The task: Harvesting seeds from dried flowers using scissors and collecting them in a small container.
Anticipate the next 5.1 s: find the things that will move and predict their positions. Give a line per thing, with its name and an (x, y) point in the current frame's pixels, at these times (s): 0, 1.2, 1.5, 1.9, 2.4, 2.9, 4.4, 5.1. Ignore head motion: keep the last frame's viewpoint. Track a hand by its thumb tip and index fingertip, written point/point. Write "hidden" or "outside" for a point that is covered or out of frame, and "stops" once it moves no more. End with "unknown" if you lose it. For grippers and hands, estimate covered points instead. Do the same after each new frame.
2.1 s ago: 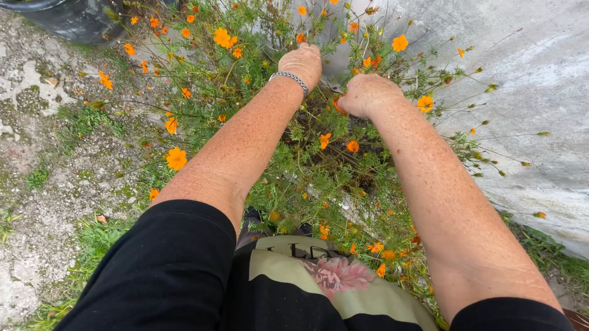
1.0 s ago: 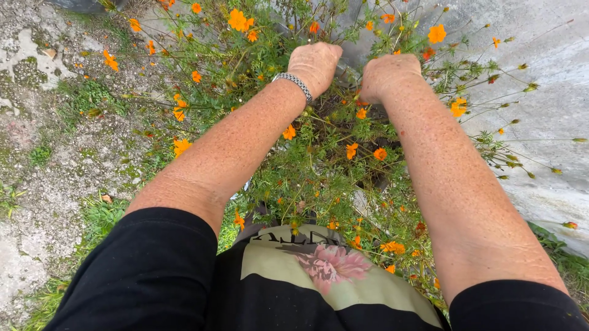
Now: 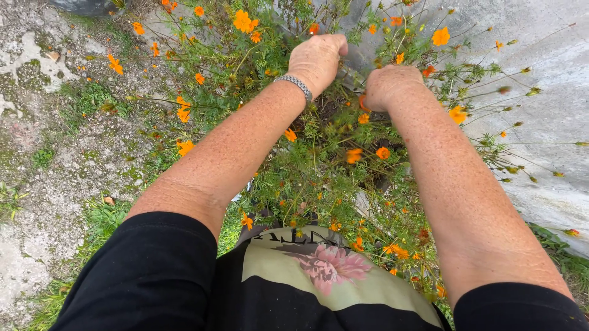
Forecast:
orange-handled scissors: (362, 98) (487, 75) (480, 59) outside (582, 263) (569, 259) (420, 284) (227, 202)
bent yellow-green flower stem: hidden (379, 62) (399, 71) (568, 140) hidden hidden hidden hidden
left hand: (331, 55)/(340, 55) (362, 62)/(370, 57) (387, 80)/(393, 76) (386, 102)/(390, 84) (347, 176)/(348, 176) (314, 250)/(311, 249) (216, 247)/(193, 269) (121, 177)/(127, 186)
right hand: (374, 102)/(387, 102) (465, 89)/(462, 89) (437, 78)/(463, 72) (586, 136)/outside (571, 269)/(587, 274) (563, 263)/(568, 262) (409, 291)/(386, 283) (224, 229)/(225, 239)

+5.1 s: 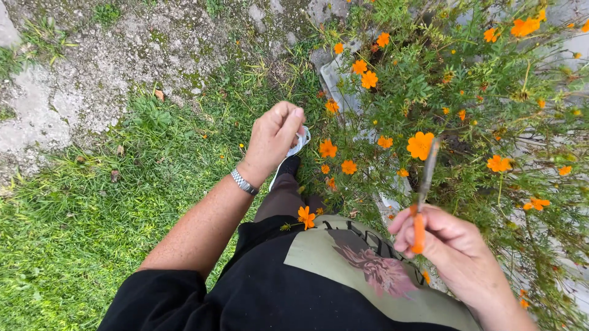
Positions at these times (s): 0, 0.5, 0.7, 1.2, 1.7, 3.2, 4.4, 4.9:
orange-handled scissors: (421, 204) (380, 152) (384, 151) (385, 151) (394, 156) (377, 146) hidden hidden
left hand: (301, 115)/(301, 126) (314, 87)/(321, 67) (312, 72)/(316, 60) (329, 6)/(331, 3) (356, 27)/(345, 10) (338, 22)/(343, 23) (277, 130)/(278, 130) (268, 98)/(269, 101)
right hand: (411, 230)/(397, 235) (379, 173)/(372, 185) (384, 172)/(376, 182) (384, 170)/(374, 182) (393, 175)/(383, 185) (375, 166)/(364, 175) unknown

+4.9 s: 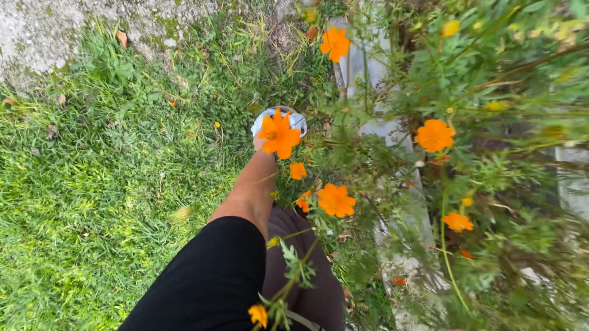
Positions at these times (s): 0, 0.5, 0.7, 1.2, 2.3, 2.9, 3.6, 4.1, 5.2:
left hand: (274, 121)/(274, 124) (271, 171)/(266, 175) (260, 172)/(263, 169) (250, 103)/(260, 99) outside outside outside outside outside

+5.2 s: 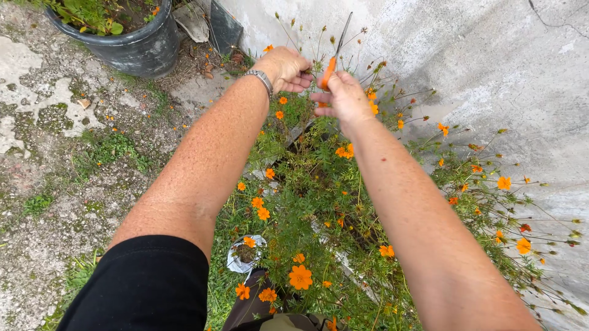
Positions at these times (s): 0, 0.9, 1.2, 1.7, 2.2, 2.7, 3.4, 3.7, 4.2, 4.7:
orange-handled scissors: (334, 59) (351, 58) (392, 55) (405, 57) (413, 59) (426, 63) (426, 78) (400, 92) (305, 114) (301, 135)
small dried seed head: (310, 71) (322, 68) (345, 70) (371, 89) (379, 90) (380, 93) (366, 103) (334, 109) (274, 130) (268, 146)
left hand: (308, 65)/(309, 70) (315, 62)/(319, 68) (342, 64)/(348, 66) (363, 80)/(369, 83) (373, 83)/(373, 86) (374, 84)/(374, 90) (364, 90)/(372, 93) (327, 96)/(338, 98) (262, 119)/(275, 116) (254, 135)/(268, 131)
right hand: (325, 73)/(322, 77) (342, 71)/(337, 73) (379, 69)/(376, 68) (388, 70)/(390, 70) (393, 69)/(394, 70) (405, 74)/(404, 76) (413, 93)/(411, 93) (383, 103)/(382, 106) (295, 128)/(294, 127) (289, 145)/(288, 148)

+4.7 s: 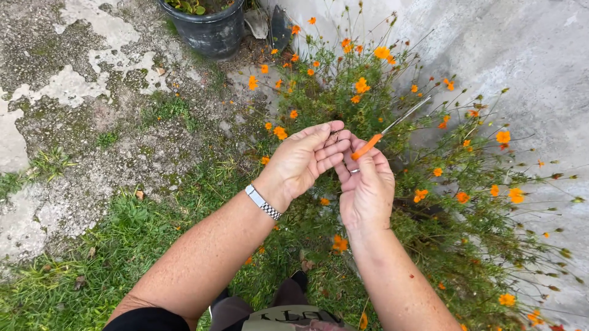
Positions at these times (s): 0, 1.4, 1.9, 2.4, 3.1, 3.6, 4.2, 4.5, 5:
orange-handled scissors: (380, 135) hidden hidden (225, 324) outside (467, 208) (378, 14) (365, 17) (348, 34)
left hand: (325, 125)/(338, 124) (237, 213)/(237, 212) (228, 208)/(229, 209) (179, 265)/(184, 265) (227, 110)/(237, 119) outside/(270, 3) outside (318, 2)/(303, 10) (319, 7)/(318, 8)

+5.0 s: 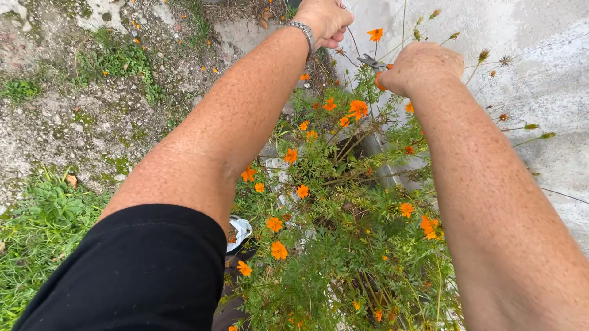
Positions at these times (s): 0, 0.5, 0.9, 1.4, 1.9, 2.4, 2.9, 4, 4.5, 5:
orange-handled scissors: (378, 69) (375, 73) (396, 74) outside outside outside outside outside outside outside
dried brown stem with seed head: (352, 38) (355, 41) (366, 25) (571, 155) outside outside outside outside outside hidden
left hand: (346, 23)/(345, 25) (352, 26)/(351, 28) (356, 10)/(354, 12) (498, 130)/(483, 133) (570, 271)/(565, 269) (574, 286)/(574, 291) (558, 293)/(558, 292) outside/(586, 320) (564, 314)/(565, 307) (559, 303)/(558, 292)
right hand: (383, 82)/(409, 83) (383, 82)/(406, 85) (399, 87)/(419, 100) outside outside outside outside outside outside outside

